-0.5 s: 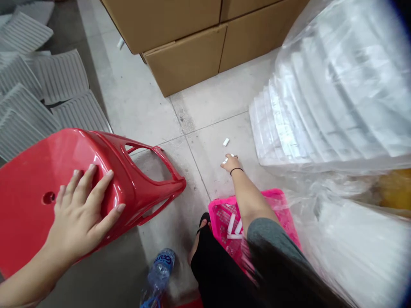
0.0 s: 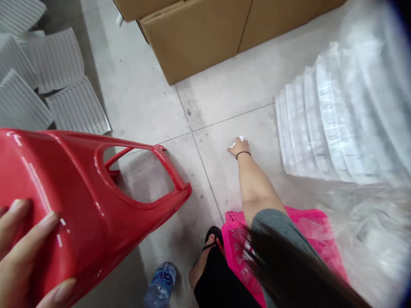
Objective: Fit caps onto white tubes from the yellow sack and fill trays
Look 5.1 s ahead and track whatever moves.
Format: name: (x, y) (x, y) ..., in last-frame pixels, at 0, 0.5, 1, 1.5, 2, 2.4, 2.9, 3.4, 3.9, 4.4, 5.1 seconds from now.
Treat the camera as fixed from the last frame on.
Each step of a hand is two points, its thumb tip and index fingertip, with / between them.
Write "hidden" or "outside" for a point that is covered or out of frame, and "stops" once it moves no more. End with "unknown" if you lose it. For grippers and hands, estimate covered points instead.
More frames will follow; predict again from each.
bunch of white tube pieces: (233, 145) (234, 157) hidden hidden hidden hidden hidden hidden hidden hidden hidden
white plastic cap: (241, 139) (232, 145) hidden hidden hidden hidden hidden hidden hidden hidden hidden
right hand: (229, 150)/(235, 142) (227, 163)/(231, 147) unknown

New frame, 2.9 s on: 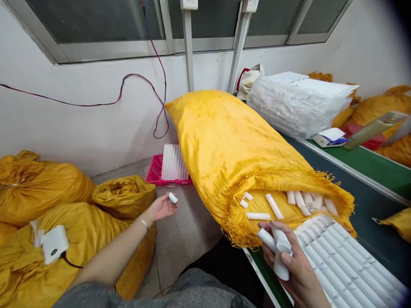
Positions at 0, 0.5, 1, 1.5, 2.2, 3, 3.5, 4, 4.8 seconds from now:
bunch of white tube pieces: (275, 245) (264, 225) (274, 223) (275, 216) (283, 224) (276, 238) (282, 237) (280, 236) (271, 236)
white plastic tube: hidden (272, 242) (260, 221) (255, 218) (227, 203) hidden hidden hidden hidden
white plastic cap: hidden hidden hidden hidden hidden (270, 226) (269, 218) (267, 219) (226, 205)
left hand: (171, 193)/(175, 196) (190, 171)/(191, 166) (263, 241)/(267, 209) (253, 217)/(266, 214) (220, 194)/(230, 197) (263, 239)/(289, 215) (266, 229)/(279, 210) (267, 219)/(268, 206) (229, 200)/(225, 192)
right hand: (283, 251)/(274, 224) (278, 234)/(267, 216) (283, 214)/(269, 214) (265, 213)/(271, 211) (289, 221)/(283, 215) (257, 235)/(272, 202) (262, 238)/(280, 206) (264, 232)/(272, 207) (262, 231)/(267, 209)

